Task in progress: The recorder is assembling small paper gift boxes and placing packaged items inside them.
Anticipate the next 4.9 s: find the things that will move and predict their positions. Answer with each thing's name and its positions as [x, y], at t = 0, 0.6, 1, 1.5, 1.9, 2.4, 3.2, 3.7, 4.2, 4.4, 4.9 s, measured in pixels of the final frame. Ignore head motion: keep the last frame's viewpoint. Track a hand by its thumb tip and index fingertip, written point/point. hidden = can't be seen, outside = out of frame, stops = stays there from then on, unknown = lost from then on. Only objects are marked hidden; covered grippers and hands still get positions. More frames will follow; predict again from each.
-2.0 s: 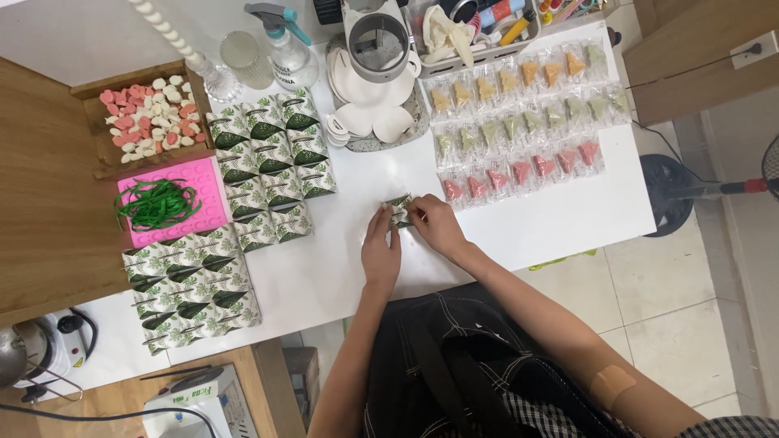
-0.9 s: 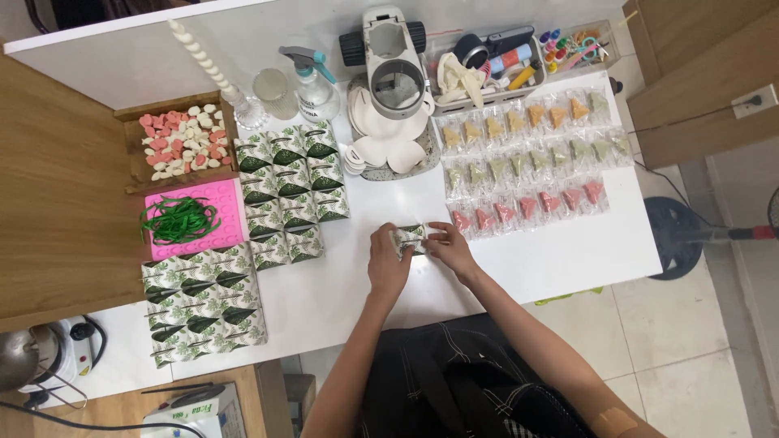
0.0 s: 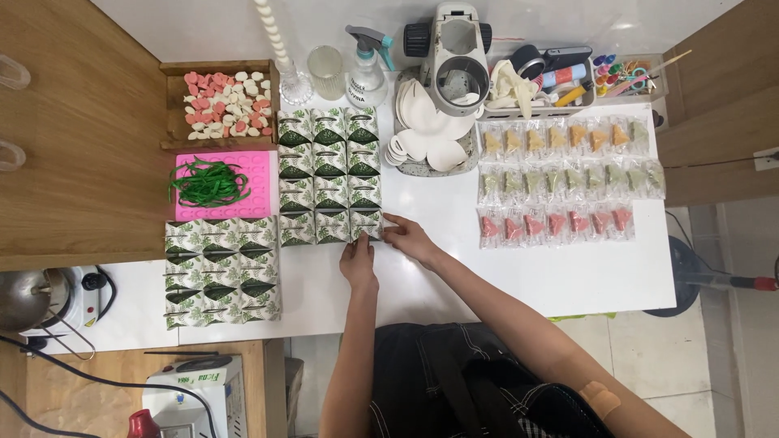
leaf-patterned paper gift box: [431, 141] [431, 141] [430, 141] [422, 194] [442, 215] [444, 218] [444, 218] [444, 218] [447, 219] stops
pink cone in clear packet: [622, 220] [622, 220] [622, 220] [622, 220] [622, 220] [623, 210] [515, 211] [450, 219] stops
left hand: [363, 234]/[361, 235] [381, 248]/[365, 250] [395, 249]/[374, 244] [389, 244]/[396, 242] [398, 245]/[403, 250] [401, 250]/[399, 254] [422, 246]/[410, 246] [425, 239]/[407, 237] [447, 216]/[400, 225] [444, 218]/[401, 222] [446, 225]/[427, 201]
right hand: [385, 236]/[384, 215] [465, 160]/[458, 137] [457, 172]/[460, 171] [463, 242]/[463, 236] [497, 241]/[503, 228] [628, 212]/[643, 211] [518, 218]/[517, 204] [450, 221]/[452, 208] [486, 226]/[498, 202] [485, 229]/[502, 209] [468, 233]/[474, 220]

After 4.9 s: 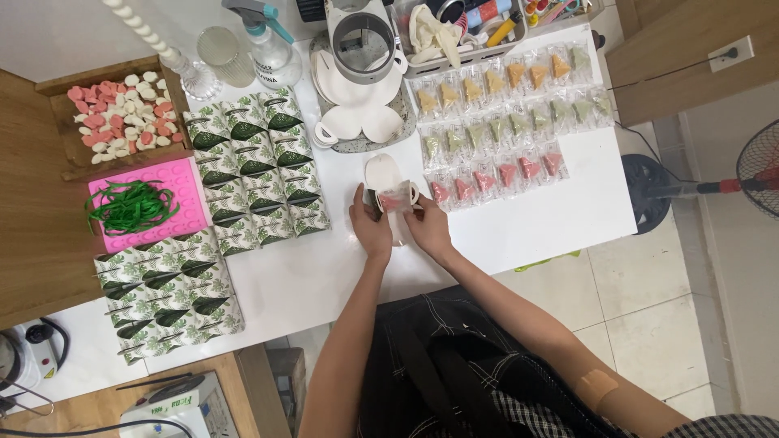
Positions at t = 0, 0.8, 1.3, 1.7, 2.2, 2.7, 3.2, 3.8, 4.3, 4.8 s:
left hand: [385, 206]/[360, 185] [393, 215]/[387, 183] [390, 218]/[348, 196] [379, 219]/[378, 198] [393, 213]/[387, 204] [395, 213]/[375, 200] [388, 220]/[336, 205] [389, 213]/[387, 200] stops
right hand: [407, 211]/[411, 195] [393, 213]/[392, 199] [403, 207]/[397, 201] [398, 209]/[396, 203] [404, 201]/[398, 195] [402, 193]/[410, 195] [402, 206]/[400, 200] [406, 200]/[401, 190] [411, 199]/[409, 191] [406, 196]/[412, 192]

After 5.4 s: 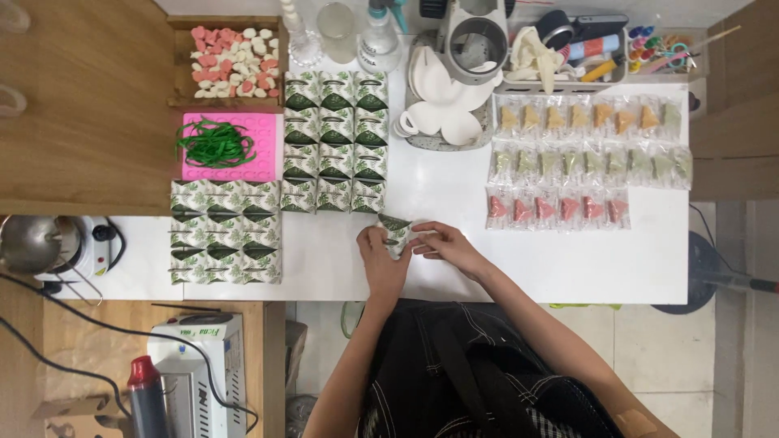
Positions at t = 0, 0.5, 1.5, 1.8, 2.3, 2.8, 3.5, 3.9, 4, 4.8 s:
leaf-patterned paper gift box: [396, 235] [301, 256] [305, 234] [310, 233] [315, 234] [294, 239] [289, 234] [292, 223] stops
leaf-patterned paper gift box: [444, 112] [444, 112] [444, 112] [444, 112] [444, 112] [444, 112] [444, 112] [434, 103] [434, 101] [436, 218]
left hand: [410, 249]/[389, 235] [322, 264]/[282, 258] [320, 243]/[283, 216] [325, 243]/[288, 216] [330, 244]/[293, 217] [313, 246]/[269, 234] [309, 239]/[264, 229] [381, 233]/[359, 211] [392, 235]/[373, 211] [433, 249]/[415, 235]
right hand: [424, 235]/[416, 227] [378, 243]/[382, 227] [357, 216]/[316, 207] [356, 215]/[315, 207] [357, 216]/[315, 209] [355, 219]/[328, 194] [404, 173]/[399, 142] [414, 134]/[410, 121] [415, 129]/[413, 125] [450, 261]/[443, 245]

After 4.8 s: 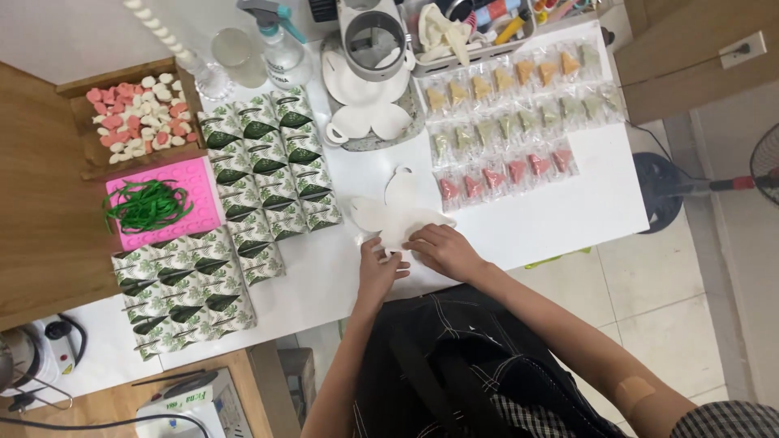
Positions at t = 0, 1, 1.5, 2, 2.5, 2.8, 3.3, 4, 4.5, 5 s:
pink cone in clear packet: [561, 159] [565, 153] [389, 222] [385, 233] [395, 232] [394, 232] hidden hidden hidden hidden
left hand: [401, 250]/[382, 241] [378, 252]/[358, 241] [357, 252]/[353, 244] [355, 240]/[334, 244] [391, 232]/[345, 246] [386, 233]/[348, 238] [394, 237]/[382, 205] [402, 239]/[393, 210] [379, 241]/[336, 227] [390, 238]/[390, 217]
right hand: [419, 258]/[407, 245] [554, 152]/[567, 151] [392, 221]/[388, 204] [387, 232]/[393, 217] [435, 222]/[465, 207] [417, 230]/[426, 217] [402, 236]/[405, 213] [403, 232]/[401, 225] [405, 227]/[399, 219] [405, 225]/[396, 216]

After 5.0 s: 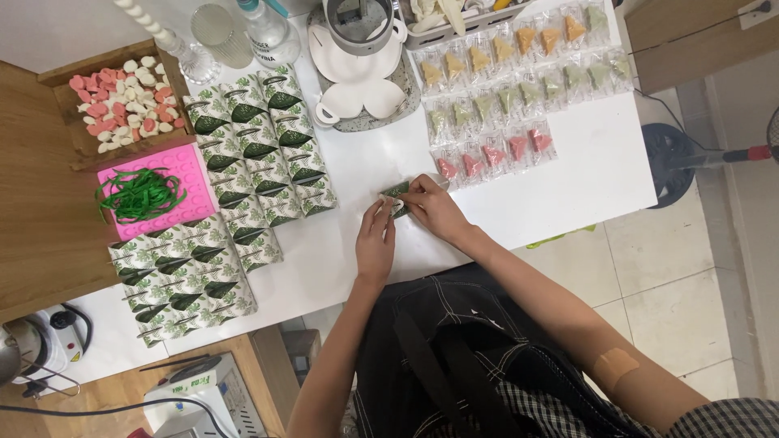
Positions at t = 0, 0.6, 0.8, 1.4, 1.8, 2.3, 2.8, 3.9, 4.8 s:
leaf-patterned paper gift box: [394, 200] [400, 198] [400, 200] [391, 208] [396, 210] [398, 208] [402, 208] [388, 215] [303, 234]
left hand: [392, 220]/[391, 198] [403, 208]/[395, 203] [403, 211]/[395, 207] [404, 234]/[368, 223] [390, 223]/[370, 203] [392, 228]/[382, 195] [402, 225]/[393, 199] [397, 226]/[378, 222] [308, 246]/[291, 258]
right hand: [408, 207]/[398, 197] [411, 200]/[406, 187] [410, 199]/[406, 187] [405, 223]/[410, 215] [411, 213]/[409, 205] [410, 211]/[411, 205] [414, 214]/[412, 206] [403, 225]/[400, 199] [319, 251]/[313, 224]

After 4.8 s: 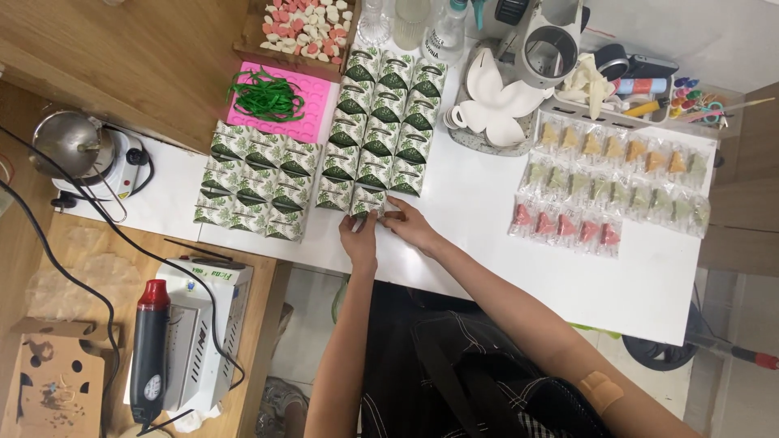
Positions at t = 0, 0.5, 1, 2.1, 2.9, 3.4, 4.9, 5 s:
leaf-patterned paper gift box: [494, 114] [494, 114] [494, 109] [478, 209] [467, 210] [465, 213] [470, 220] [470, 219]
pink cone in clear packet: [610, 236] [610, 236] [610, 236] [610, 236] [613, 241] [479, 218] [472, 223] [473, 221]
left hand: [374, 212]/[349, 215] [374, 216]/[341, 222] [412, 232]/[388, 212] [450, 217]/[440, 227] [441, 228]/[424, 226] [435, 221]/[431, 220] [468, 224]/[451, 200] [471, 224]/[455, 195]
right hand: [384, 221]/[388, 197] [428, 211]/[421, 195] [516, 149]/[516, 145] [495, 261]/[493, 245] [612, 239]/[617, 244] [487, 222]/[483, 207] [491, 234]/[503, 220] [490, 231]/[499, 216]

